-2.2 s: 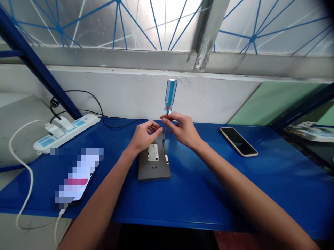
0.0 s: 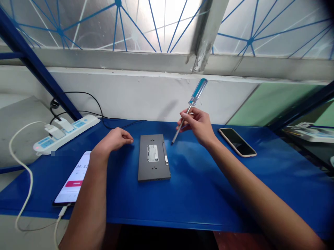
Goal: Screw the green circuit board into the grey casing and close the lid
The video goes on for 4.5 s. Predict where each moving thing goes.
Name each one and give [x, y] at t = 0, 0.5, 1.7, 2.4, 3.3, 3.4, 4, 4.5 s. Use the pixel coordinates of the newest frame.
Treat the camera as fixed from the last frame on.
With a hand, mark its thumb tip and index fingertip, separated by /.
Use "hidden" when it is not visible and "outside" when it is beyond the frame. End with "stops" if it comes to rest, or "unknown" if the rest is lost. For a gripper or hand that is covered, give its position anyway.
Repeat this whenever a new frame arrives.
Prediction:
blue-handled screwdriver: [190, 109] [196, 146] [203, 155] [203, 155] [203, 155] [203, 155] [203, 155] [199, 148]
grey casing base with green circuit board: [154, 158] [154, 157] [170, 150] [174, 160] [179, 168] [179, 168] [179, 168] [167, 164]
grey casing lid: hidden hidden [179, 141] [183, 153] [153, 123] [150, 124] [159, 125] [158, 125]
left hand: [134, 142]/[133, 142] [158, 143]/[150, 136] [142, 116]/[153, 123] [161, 136]/[162, 130] [171, 145]/[169, 143] [171, 146]/[170, 143] [172, 149]/[173, 140] [166, 145]/[169, 131]
right hand: [180, 114]/[183, 116] [195, 147]/[196, 149] [185, 161]/[186, 144] [184, 152]/[183, 158] [161, 130]/[159, 126] [160, 130]/[156, 126] [166, 130]/[167, 127] [186, 136]/[193, 134]

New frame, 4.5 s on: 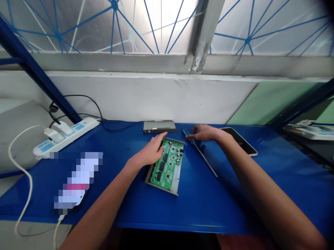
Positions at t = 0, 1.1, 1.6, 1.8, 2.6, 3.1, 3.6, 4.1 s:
blue-handled screwdriver: [198, 149] [175, 113] [167, 117] [164, 118] [166, 120] [162, 120] stops
left hand: [165, 147]/[168, 133] [164, 140]/[168, 135] [167, 139]/[168, 137] [166, 139]/[167, 137] [167, 139]/[168, 138] [166, 140]/[167, 139] [167, 139]/[166, 139] [167, 139]/[165, 140]
right hand: [185, 137]/[192, 135] [169, 110]/[173, 101] [163, 114]/[166, 104] [162, 114]/[164, 106] [160, 116]/[164, 112] [160, 117]/[161, 117] [160, 117]/[159, 116] [158, 118]/[167, 118]

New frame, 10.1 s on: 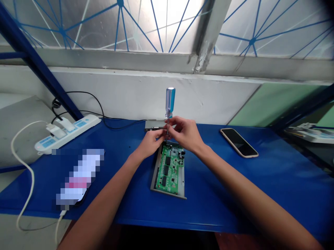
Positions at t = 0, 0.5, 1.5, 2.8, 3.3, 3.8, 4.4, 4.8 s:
blue-handled screwdriver: [169, 115] [173, 116] [173, 114] [198, 102] [202, 116] [189, 117] [180, 115] [179, 117]
grey casing base with green circuit board: [170, 169] [170, 169] [170, 169] [170, 169] [170, 169] [181, 172] stops
left hand: [171, 135]/[172, 137] [173, 136]/[170, 137] [167, 135]/[167, 132] [136, 145]/[136, 146] [171, 143]/[174, 143] [168, 145]/[162, 149] [168, 145]/[162, 149] [170, 142]/[171, 139]
right hand: [168, 127]/[166, 126] [165, 124]/[171, 129] [168, 127]/[167, 129] [184, 108]/[185, 110] [192, 123]/[191, 129] [181, 124]/[181, 130] [173, 122]/[174, 128] [173, 123]/[173, 130]

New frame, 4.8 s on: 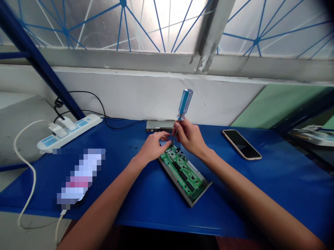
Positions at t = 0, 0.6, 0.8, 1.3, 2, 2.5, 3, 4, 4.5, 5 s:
left hand: [171, 143]/[172, 140] [175, 140]/[176, 139] stops
right hand: [174, 124]/[175, 131] [171, 126]/[173, 125] [171, 120]/[181, 122] [172, 120]/[180, 121] [173, 120]/[178, 122] [172, 120]/[176, 120] [171, 120]/[176, 119] [170, 128]/[174, 132] [169, 129]/[175, 130] [171, 130]/[172, 134]

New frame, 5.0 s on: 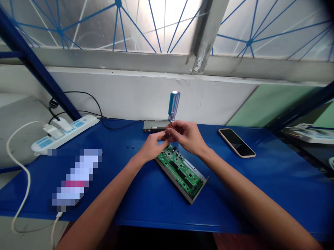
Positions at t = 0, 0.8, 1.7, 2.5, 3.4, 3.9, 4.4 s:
left hand: [173, 139]/[174, 137] [174, 137]/[166, 139] [177, 136]/[168, 140] [173, 137]/[171, 137] [174, 137]/[170, 139] [172, 138]/[174, 136] [173, 138]/[171, 137]
right hand: [168, 130]/[169, 133] [166, 128]/[170, 128] [166, 127]/[173, 130] [165, 128]/[171, 124] [166, 128]/[170, 126] [169, 130]/[166, 128] [167, 128]/[169, 131]

